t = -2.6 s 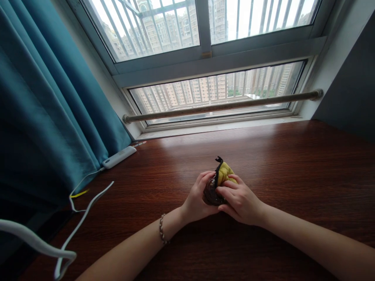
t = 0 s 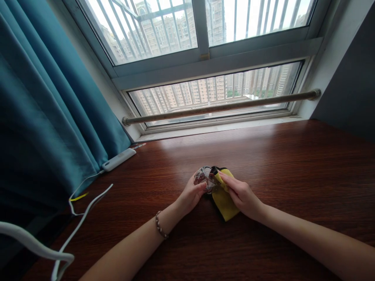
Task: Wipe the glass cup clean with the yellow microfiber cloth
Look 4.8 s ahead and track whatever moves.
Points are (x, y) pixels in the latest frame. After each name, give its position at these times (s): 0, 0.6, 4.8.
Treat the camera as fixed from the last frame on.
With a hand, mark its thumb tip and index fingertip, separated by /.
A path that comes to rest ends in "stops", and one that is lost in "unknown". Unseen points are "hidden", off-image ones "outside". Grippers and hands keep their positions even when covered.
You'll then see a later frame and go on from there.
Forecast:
small clear glass cup: (205, 180) (205, 179) (199, 192)
yellow microfiber cloth with black trim: (224, 194) (225, 193) (214, 186)
left hand: (207, 184)/(209, 172) (204, 178)/(210, 172) (199, 174)/(213, 187)
right hand: (228, 187)/(217, 175) (224, 194)/(214, 179) (219, 215)/(205, 198)

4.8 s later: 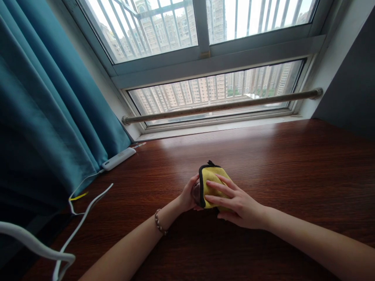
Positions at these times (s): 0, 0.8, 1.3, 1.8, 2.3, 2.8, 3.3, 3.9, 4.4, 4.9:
small clear glass cup: (199, 192) (201, 180) (195, 169) stops
yellow microfiber cloth with black trim: (214, 186) (228, 187) (236, 181) (236, 183) (253, 185) (254, 186) (252, 188) (254, 189) (253, 187) (248, 184)
left hand: (199, 174)/(214, 186) (190, 167)/(209, 180) (203, 175)/(191, 158) (200, 176)/(188, 158) (200, 178)/(189, 158) (216, 198)/(222, 181) (217, 207)/(224, 208) (221, 207)/(232, 199) (219, 203)/(226, 188) (225, 222)/(236, 201)
right hand: (219, 216)/(205, 198) (234, 173)/(231, 165) (261, 155)/(267, 148) (249, 162)/(250, 155) (284, 178)/(283, 173) (269, 168)/(273, 167) (275, 170)/(275, 165) (269, 172)/(270, 170) (269, 171)/(271, 167) (261, 166)/(265, 167)

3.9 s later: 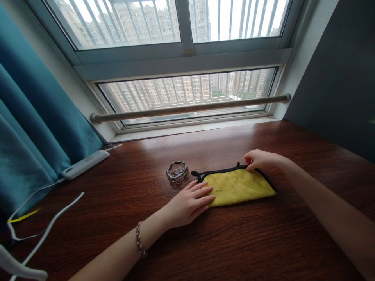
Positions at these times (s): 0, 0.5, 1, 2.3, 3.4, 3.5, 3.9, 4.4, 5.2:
yellow microfiber cloth with black trim: (237, 187) (236, 185) (231, 183) (218, 186) (216, 186) (215, 186) (216, 185) (269, 184) (363, 202)
left hand: (206, 208)/(216, 199) (204, 204)/(211, 188) (210, 223)/(221, 200) (199, 200)/(207, 193) (209, 214)/(213, 187) (207, 211)/(212, 187) (189, 185)/(191, 173) (186, 179)/(184, 166) (186, 177)/(169, 163)
right hand: (250, 170)/(250, 167) (250, 168)/(251, 165) (243, 164)/(246, 165) (220, 170)/(219, 172) (209, 192)/(213, 172) (209, 192)/(213, 172) (210, 200)/(202, 187) (296, 195)/(274, 186) outside/(365, 186)

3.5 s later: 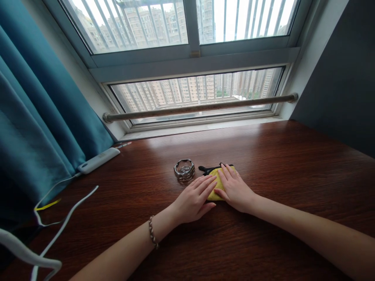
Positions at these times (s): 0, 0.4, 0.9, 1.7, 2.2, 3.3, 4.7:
small clear glass cup: (184, 170) (184, 170) (187, 170) (187, 167) (188, 168) (199, 173) (311, 148)
yellow microfiber cloth with black trim: (221, 183) (222, 182) (275, 183) (374, 203) outside (374, 205) (374, 205)
left hand: (214, 206)/(219, 183) (196, 181)/(198, 169) (193, 176)/(191, 163) (193, 174)/(177, 160) (193, 176)/(178, 159) (202, 186)/(187, 167) (204, 195)/(206, 173)
right hand: (215, 188)/(219, 170) (216, 196)/(208, 184) (303, 194)/(279, 185) outside (333, 191)/(331, 178) (195, 189)/(202, 192) (314, 154)/(321, 155)

